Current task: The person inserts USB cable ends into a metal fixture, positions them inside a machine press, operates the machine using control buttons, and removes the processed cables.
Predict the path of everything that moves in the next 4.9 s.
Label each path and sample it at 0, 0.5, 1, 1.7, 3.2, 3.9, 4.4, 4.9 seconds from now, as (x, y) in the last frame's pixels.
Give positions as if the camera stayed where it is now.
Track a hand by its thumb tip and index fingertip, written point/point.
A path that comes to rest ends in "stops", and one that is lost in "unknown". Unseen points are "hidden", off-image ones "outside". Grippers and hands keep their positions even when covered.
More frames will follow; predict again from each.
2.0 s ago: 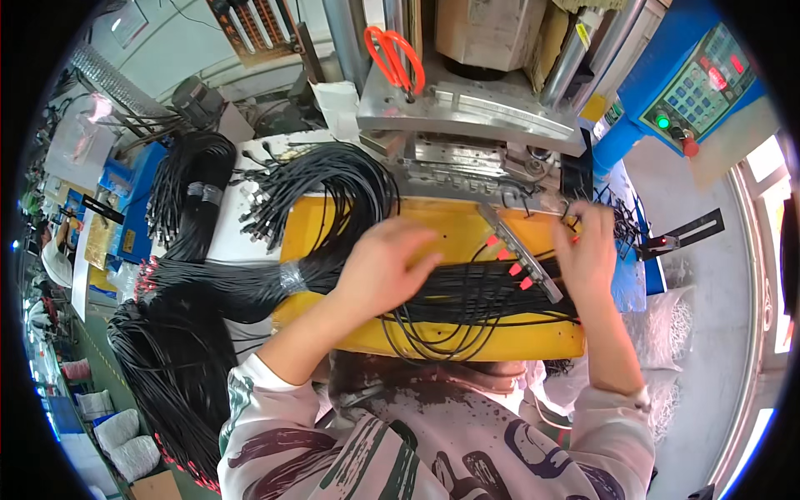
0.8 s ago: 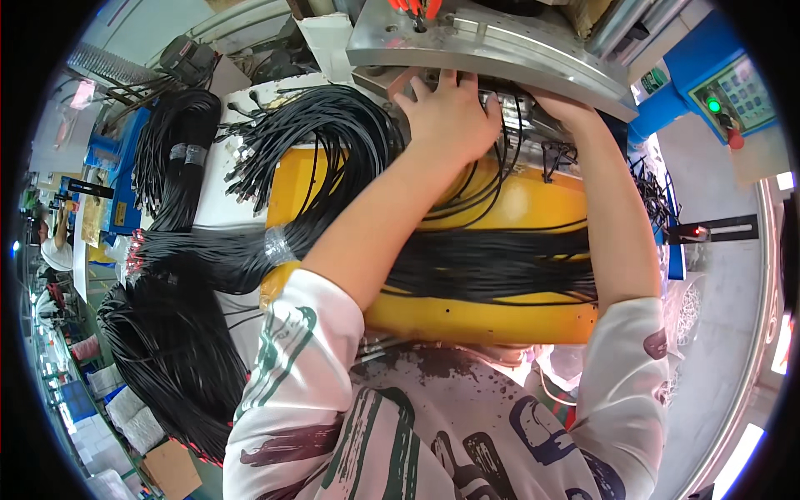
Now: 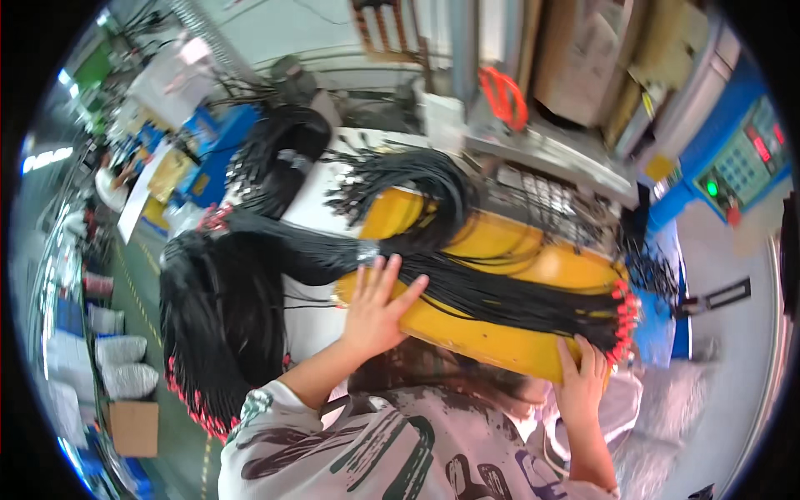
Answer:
metal fixture bar: (539, 206) (539, 206) (539, 206) (539, 206) (539, 206) (577, 265) (568, 216) (559, 220)
bunch of four black USB cables: hidden hidden hidden hidden (519, 339) (512, 306) (517, 318) (509, 316)
left hand: (412, 322)/(422, 278) (414, 321)/(422, 279) (548, 335)/(552, 299) (512, 293)/(514, 286) (557, 315)/(561, 318) (534, 251)/(536, 251) (553, 269)/(554, 273) (546, 258)/(546, 266)
right hand: (560, 375)/(561, 344) (564, 371)/(566, 337) (581, 313)/(587, 303) (531, 318)/(543, 289) (565, 296)/(562, 280) (571, 278)/(576, 285) (579, 243)/(570, 232) (562, 257)/(569, 234)

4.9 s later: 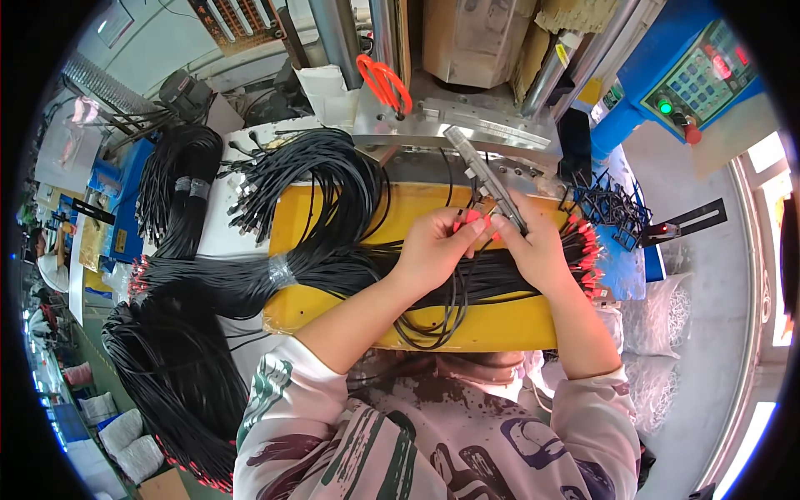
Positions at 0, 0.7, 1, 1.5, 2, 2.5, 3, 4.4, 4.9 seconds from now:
metal fixture bar: (486, 180) (499, 197) (492, 197) (480, 208) (521, 243) (521, 247) (522, 246) (513, 216) hidden
bunch of four black USB cables: (460, 187) (460, 187) (460, 187) (460, 187) (456, 207) (441, 211) (455, 204) hidden hidden
bunch of four black USB cables: (455, 300) (463, 302) (461, 301) (461, 302) (479, 306) (476, 310) (476, 309) (500, 283) (464, 199)
left hand: (481, 225)/(484, 232) (466, 208)/(480, 218) (463, 215)/(463, 207) (461, 215)/(461, 208) (469, 156)/(473, 157) (458, 191)/(464, 189) (460, 144)/(471, 143) (506, 320)/(493, 313) (490, 158)/(473, 162)
right hand: (499, 218)/(502, 189) (499, 239)/(504, 210) (496, 237)/(503, 210) (495, 241)/(497, 222) (505, 221)/(507, 213) (504, 222)/(505, 207) (513, 111)/(515, 106) (553, 239)/(552, 237) (506, 107)/(512, 91)

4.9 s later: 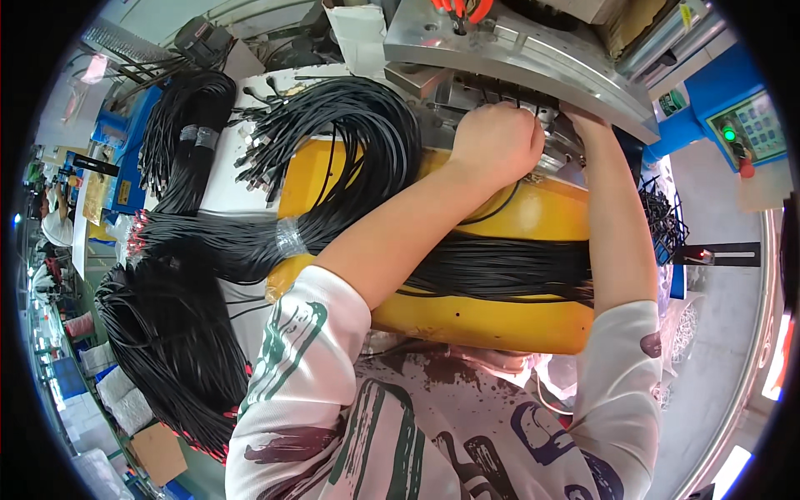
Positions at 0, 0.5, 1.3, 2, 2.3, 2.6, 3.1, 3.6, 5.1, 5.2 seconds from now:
metal fixture bar: (488, 137) (488, 137) (488, 137) (488, 137) (488, 137) (488, 137) (488, 137) hidden (556, 155) (551, 154)
bunch of four black USB cables: hidden hidden hidden hidden hidden hidden hidden (522, 225) (498, 297) (496, 297)
left hand: (538, 134)/(518, 135) (520, 106)/(490, 70) (354, 299)/(345, 256) (365, 303)/(351, 253) (522, 305)/(531, 253) (470, 286)/(471, 254) (466, 227)/(457, 216) (478, 251)/(469, 243) (534, 233)/(537, 227) (531, 231)/(535, 221)
right hand: (555, 80)/(561, 65) (521, 83)/(533, 67) (551, 334)/(554, 303) (553, 329)/(560, 298) (553, 310)/(560, 304) (579, 285)/(584, 294) (605, 242)/(615, 210) (537, 259)/(544, 244) (577, 194)/(557, 173) (570, 188)/(554, 164)

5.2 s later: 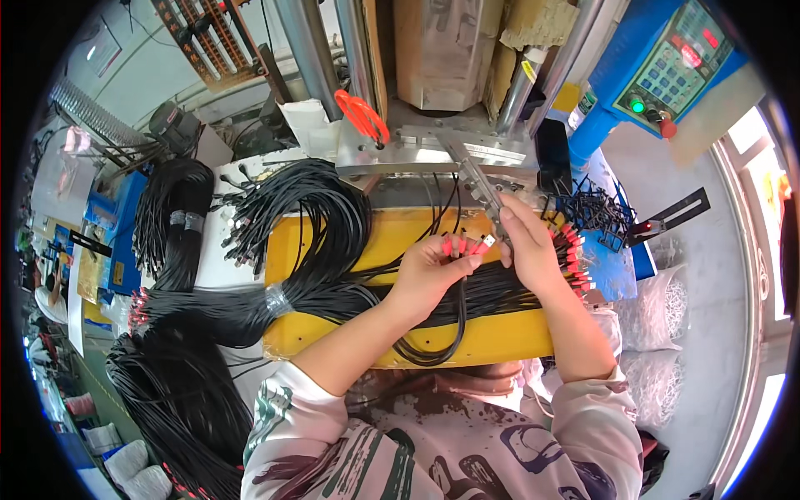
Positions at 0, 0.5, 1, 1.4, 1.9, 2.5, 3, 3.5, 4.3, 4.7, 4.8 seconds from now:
metal fixture bar: (479, 187) (489, 191) (480, 199) (494, 197) (471, 213) (473, 211) (467, 219) (507, 257) stops
bunch of four black USB cables: (440, 215) (440, 215) (440, 215) (440, 215) (440, 215) (440, 215) (440, 215) (442, 223) (440, 214) (428, 243) (430, 253)
left hand: (476, 256)/(478, 247) (473, 243)/(481, 248) (464, 237)/(469, 233) (466, 234)/(472, 241) (467, 241)/(466, 251) (462, 234)/(463, 239) (448, 224)/(458, 226) (455, 166)/(458, 171) (441, 159)/(449, 158) (444, 223)/(459, 226) (443, 240)/(456, 243)
right hand: (503, 211)/(487, 195) (493, 234)/(495, 207) (483, 240)/(494, 206) (495, 238)/(501, 211) (486, 248)/(492, 214) (488, 243)/(491, 212) (490, 246)/(489, 223) (495, 233)/(495, 220) (493, 123)/(494, 120) (484, 164)/(487, 167) (482, 173)/(494, 167)

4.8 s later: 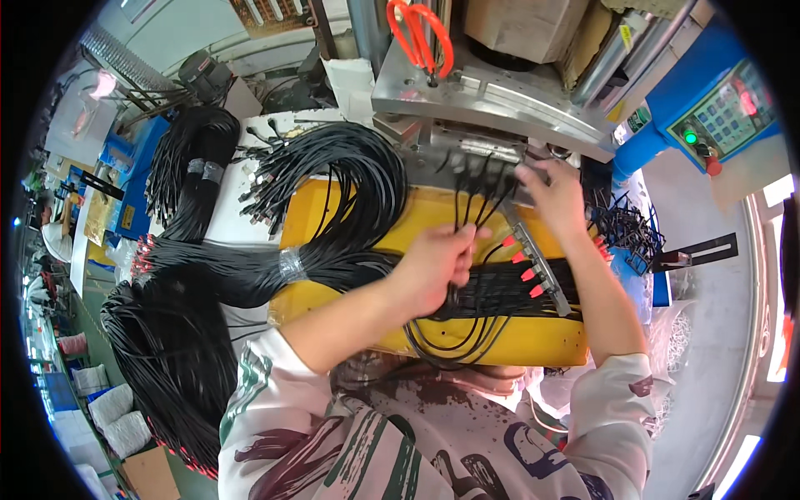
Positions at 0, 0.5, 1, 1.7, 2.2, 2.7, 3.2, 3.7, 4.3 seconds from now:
metal fixture bar: (538, 259) (538, 259) (534, 258) (537, 157) hidden hidden hidden hidden hidden
metal fixture bar: (488, 166) (467, 168) (478, 183) stops
bunch of four black USB cables: (460, 244) (380, 236) hidden hidden hidden hidden hidden hidden hidden
bunch of four black USB cables: (485, 319) (485, 319) (484, 315) (481, 196) (488, 214) (480, 213) stops
left hand: (473, 232)/(486, 236) (385, 233)/(403, 226) (430, 240)/(417, 226) (521, 177)/(503, 175) (496, 150)/(466, 115) (449, 339)/(470, 304) (359, 333)/(352, 293) (357, 331)/(347, 289) (444, 285)/(435, 272)
right hand: (521, 169)/(533, 164) (497, 177)/(508, 170) (574, 273)/(582, 259) (526, 115)/(532, 101) (511, 126)/(517, 123) (503, 253)/(511, 230) (534, 351)/(533, 321) (532, 350)/(532, 320) (540, 305)/(548, 312)

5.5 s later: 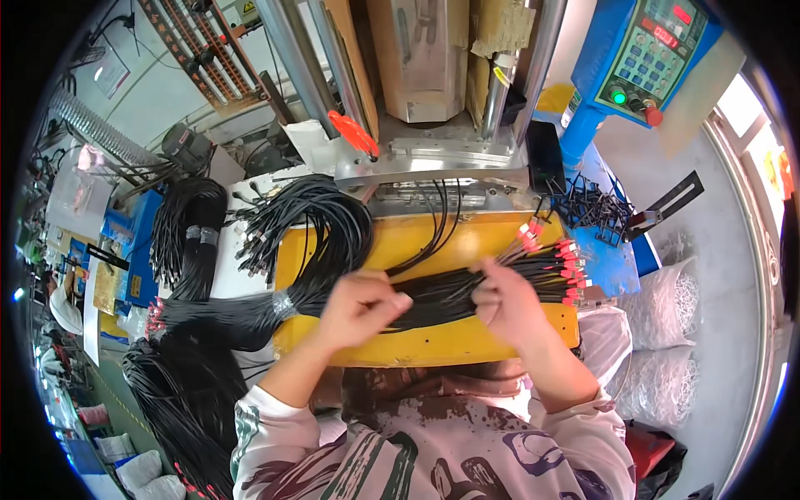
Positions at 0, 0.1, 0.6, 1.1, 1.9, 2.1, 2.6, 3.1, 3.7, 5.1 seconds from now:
metal fixture bar: (438, 203) (438, 203) (466, 217) (496, 233) (469, 203) (460, 204) (454, 223) (468, 218) (463, 220) (508, 259)
bunch of four black USB cables: (456, 278) (442, 271) (461, 327) (439, 313) (449, 321) (443, 319) (447, 324) (455, 317) (450, 318) (473, 329)
left hand: (399, 302)/(397, 306) (373, 270)/(377, 281) (484, 263)/(488, 269) (443, 235)/(450, 231) (457, 248)/(464, 249) (459, 247)/(465, 248) (456, 244)/(461, 250) (439, 229)/(455, 229) (435, 228)/(446, 242) (446, 217)/(454, 219)
right hand: (504, 273)/(490, 267) (521, 257)/(506, 252) (489, 241)/(483, 229) (508, 246)/(516, 250) (479, 235)/(480, 209) (476, 238)/(478, 207) (474, 248)/(475, 220) (482, 244)/(479, 227) (483, 245)/(482, 226) (488, 221)/(491, 219)

